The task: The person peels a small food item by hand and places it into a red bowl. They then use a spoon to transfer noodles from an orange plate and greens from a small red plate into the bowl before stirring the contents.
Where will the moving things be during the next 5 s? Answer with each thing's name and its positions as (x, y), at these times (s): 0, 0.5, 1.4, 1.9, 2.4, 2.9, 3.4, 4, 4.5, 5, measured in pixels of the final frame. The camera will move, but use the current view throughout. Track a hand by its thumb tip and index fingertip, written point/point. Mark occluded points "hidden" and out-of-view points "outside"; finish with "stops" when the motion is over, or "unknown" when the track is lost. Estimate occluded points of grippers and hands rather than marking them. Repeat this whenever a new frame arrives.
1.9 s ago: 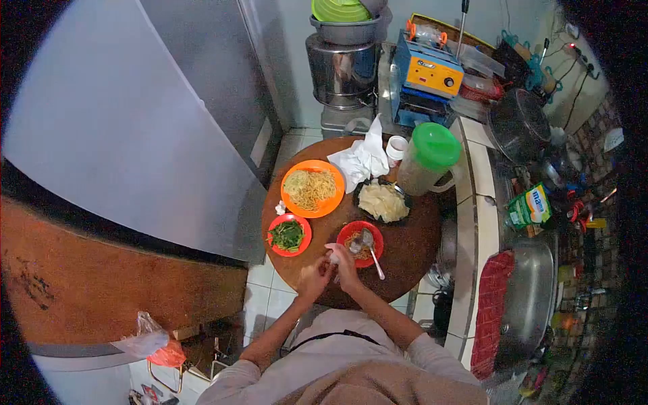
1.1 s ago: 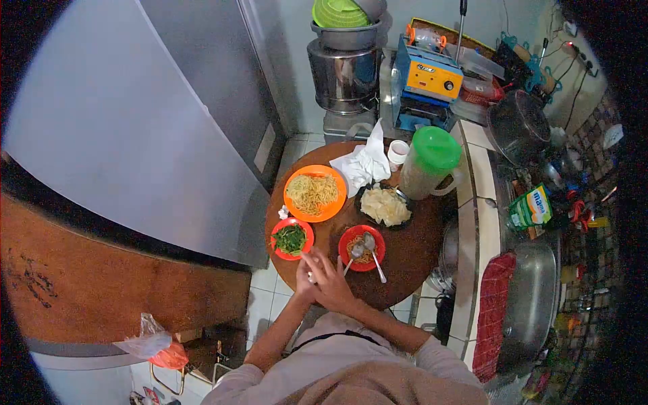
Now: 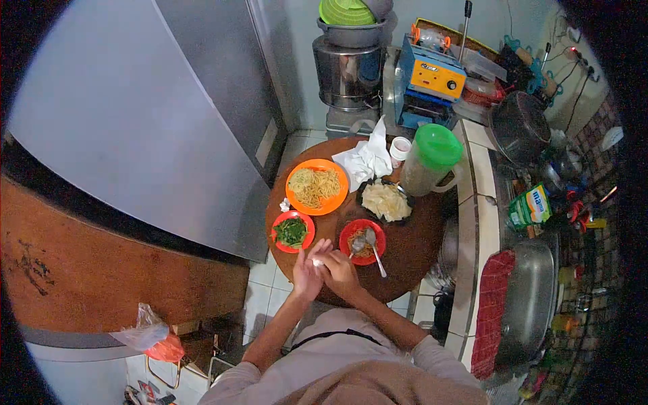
small crumpled white tissue: (318, 262) (313, 258) (320, 313) (305, 314) (289, 315) (274, 315) (306, 301) (286, 300) (330, 302) (354, 316)
left hand: (300, 248)/(325, 240) (310, 259)/(319, 255) (308, 318)/(304, 307) (276, 312)/(281, 309) (261, 298)/(267, 308) (268, 296)/(275, 307) (274, 273)/(310, 273) (284, 266)/(316, 268) (328, 304)/(332, 302) (346, 316)/(346, 301)
right hand: (321, 265)/(318, 255) (320, 264)/(321, 237) (332, 297)/(330, 308) (341, 310)/(334, 320) (247, 329)/(252, 313) (283, 327)/(288, 314) (306, 307)/(314, 300) (288, 311)/(292, 302) (340, 305)/(346, 293) (364, 302)/(356, 305)

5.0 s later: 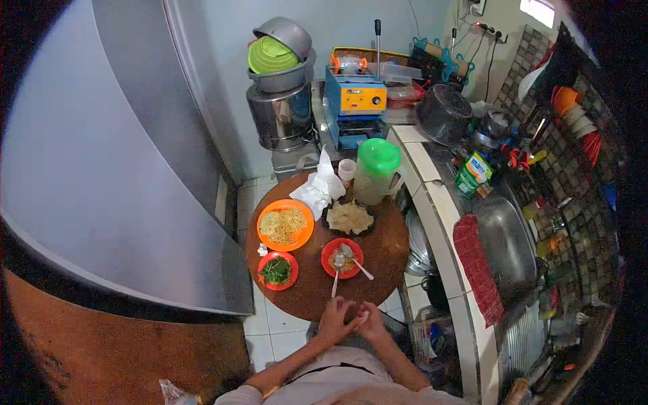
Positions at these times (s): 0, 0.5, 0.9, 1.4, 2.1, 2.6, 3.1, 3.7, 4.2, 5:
small crumpled white tissue: (363, 316) (350, 312) (339, 308) (344, 311) (350, 315) (363, 312) (342, 305) (333, 302) (354, 283) (377, 259)
left hand: (358, 316)/(352, 305) (349, 310)/(348, 307) (335, 300)/(344, 302) (335, 299)/(340, 298) (328, 298)/(337, 303) (333, 293)/(355, 293) (330, 294)/(345, 294) (324, 297)/(335, 303) (322, 302)/(337, 306) (336, 286)/(328, 282)
right hand: (366, 301)/(361, 306) (389, 298)/(387, 310) (340, 311)/(341, 295) (357, 299)/(359, 287) (343, 316)/(344, 305) (369, 294)/(360, 299) (344, 300)/(340, 296) (345, 301)/(340, 299) (368, 299)/(366, 307) (374, 261)/(380, 252)

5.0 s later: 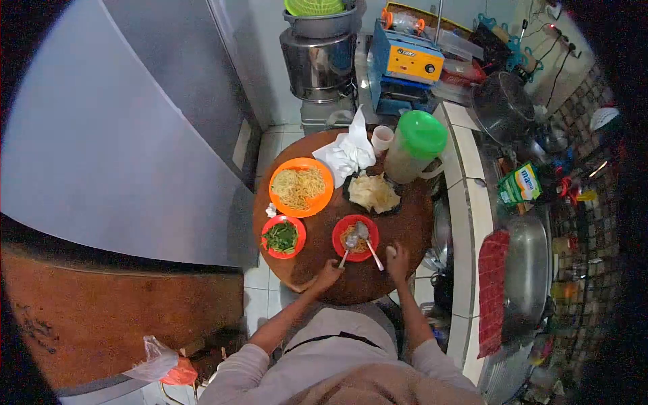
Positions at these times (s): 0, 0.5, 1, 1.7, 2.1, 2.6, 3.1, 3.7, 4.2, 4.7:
metal spoon: (346, 252) (340, 245) (340, 242) (340, 238) (338, 240) (340, 241) (340, 243) (330, 230) (300, 224) (290, 223)
metal spoon: (370, 246) (365, 242) (371, 244) (371, 244) (372, 245) (374, 247) (369, 241) (362, 225) (311, 188) (298, 193)
left hand: (342, 268)/(335, 260) (329, 255)/(328, 259) (334, 253)/(330, 253) (332, 249)/(328, 251) (330, 250)/(327, 252) (333, 252)/(328, 255) (331, 253)/(325, 256) (323, 247)/(320, 247) (295, 236)/(290, 238) (286, 235)/(283, 239)
right hand: (390, 251)/(398, 242) (376, 251)/(379, 248) (381, 250)/(382, 244) (383, 248)/(383, 242) (386, 251)/(385, 247) (392, 250)/(392, 245) (383, 247)/(382, 243) (377, 237)/(375, 233) (324, 199)/(320, 189) (313, 206)/(305, 196)

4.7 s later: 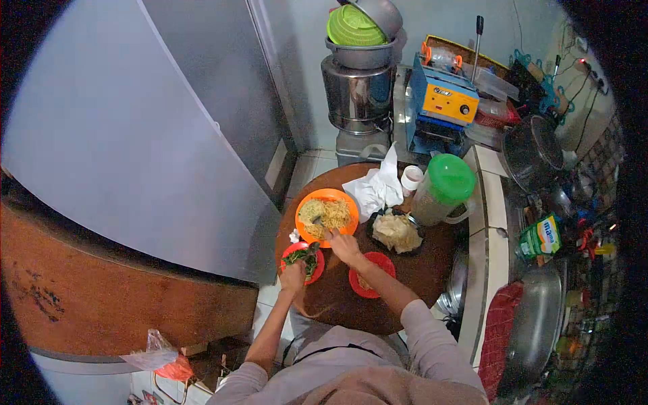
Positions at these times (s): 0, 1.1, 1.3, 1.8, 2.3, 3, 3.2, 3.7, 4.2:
metal spoon: (310, 253) (298, 254) (291, 246) (295, 217) stops
metal spoon: (322, 225) (318, 214) (328, 210) (319, 208) (316, 209) (307, 212) (310, 205) (312, 212) (315, 216)
left hand: (304, 264)/(301, 266) (293, 266)/(291, 269) (285, 260)/(283, 262) (288, 230)/(287, 233) stops
right hand: (334, 239)/(328, 228) (332, 225)/(326, 215) (339, 219)/(337, 211) (326, 219)/(322, 207) (330, 223)/(329, 212) (317, 222)/(317, 212) (317, 214)/(319, 207) (323, 222)/(323, 211) (325, 224)/(330, 223)

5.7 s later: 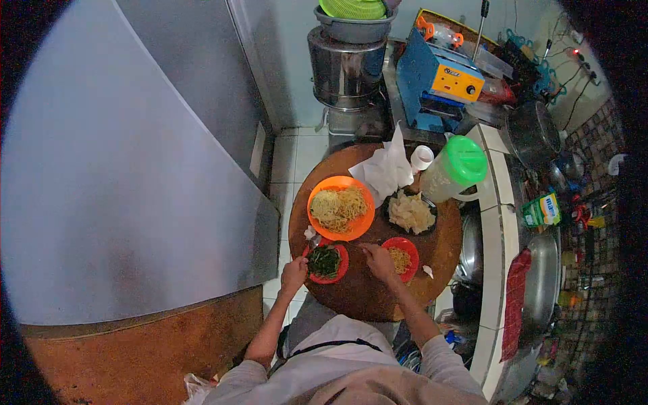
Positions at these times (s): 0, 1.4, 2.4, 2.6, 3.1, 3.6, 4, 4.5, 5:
metal spoon: (311, 246) (301, 212) (304, 211) (306, 212) (307, 216) (305, 214) (304, 214) (305, 211) (315, 248)
metal spoon: (353, 245) (329, 203) (315, 201) (312, 204) (318, 205) (323, 206) (320, 208) (321, 206) (346, 242)
left hand: (305, 261)/(306, 260) (300, 225)/(298, 228) (300, 222)/(301, 224) (301, 225)/(301, 228) (303, 226)/(302, 228) (300, 227)/(302, 229) (300, 226)/(302, 227) (299, 224)/(302, 225) (306, 262)/(307, 261)
right hand: (367, 251)/(363, 244) (342, 213)/(335, 206) (320, 203)/(326, 200) (318, 200)/(322, 200) (313, 197)/(318, 196) (340, 210)/(342, 208) (330, 219)/(332, 216) (335, 219)/(337, 217) (360, 246)/(357, 236)

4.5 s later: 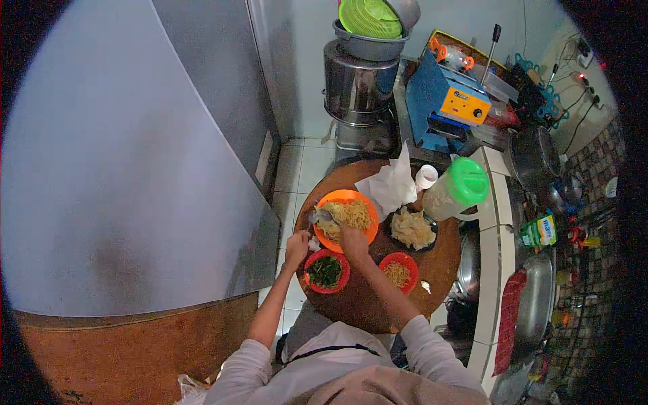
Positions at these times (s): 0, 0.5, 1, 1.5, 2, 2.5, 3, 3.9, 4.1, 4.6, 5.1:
metal spoon: (312, 222) (320, 258) (319, 266) (308, 220) (314, 218) (316, 217) (314, 218) (317, 217) (318, 228) (323, 267) (321, 271)
metal spoon: (329, 218) (351, 254) (349, 260) (336, 211) (335, 212) (335, 213) (335, 214) (340, 216) (344, 227) (352, 265) (353, 268)
left hand: (306, 233)/(308, 235) (310, 271)/(311, 270) (310, 277)/(307, 277) (303, 231)/(301, 235) (308, 228)/(307, 230) (308, 227)/(310, 228) (307, 227)/(312, 231) (309, 228)/(314, 233) (310, 240)/(315, 245) (313, 277)/(316, 282) (310, 282)/(312, 283)
right hand: (341, 231)/(343, 229) (364, 258)/(362, 248) (368, 270)/(363, 262) (351, 228)/(348, 216) (351, 230)/(347, 218) (348, 230)/(345, 218) (348, 227)/(345, 220) (354, 234)/(353, 225) (360, 247)/(358, 238) (368, 282)/(366, 274) (368, 284)/(366, 276)

